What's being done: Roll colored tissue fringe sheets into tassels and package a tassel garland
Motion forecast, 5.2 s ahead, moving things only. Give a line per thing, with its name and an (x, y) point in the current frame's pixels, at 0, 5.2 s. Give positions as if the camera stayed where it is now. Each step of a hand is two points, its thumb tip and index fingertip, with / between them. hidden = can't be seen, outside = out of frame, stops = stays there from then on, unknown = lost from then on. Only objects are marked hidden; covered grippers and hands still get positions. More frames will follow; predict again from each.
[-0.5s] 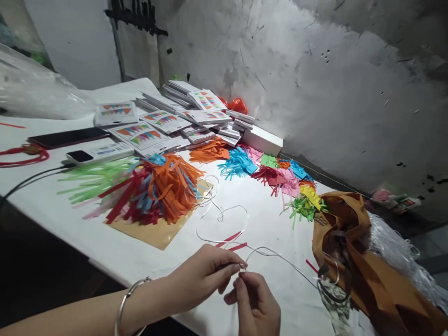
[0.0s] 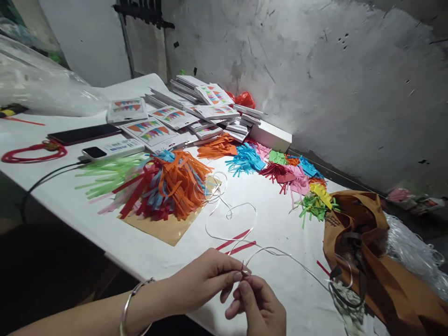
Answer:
white string: (251, 250) (270, 276)
left hand: (249, 276)/(247, 296) (247, 289)/(247, 298)
right hand: (245, 279)/(239, 282) (246, 299)/(238, 304)

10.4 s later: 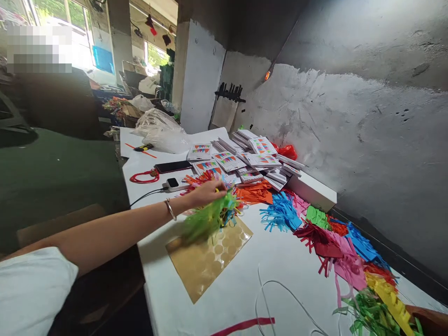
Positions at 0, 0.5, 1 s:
green tissue tassel: (206, 219) (206, 219) (212, 254)
left hand: (228, 193)/(225, 193) (229, 202)/(227, 202) (234, 247)/(236, 245)

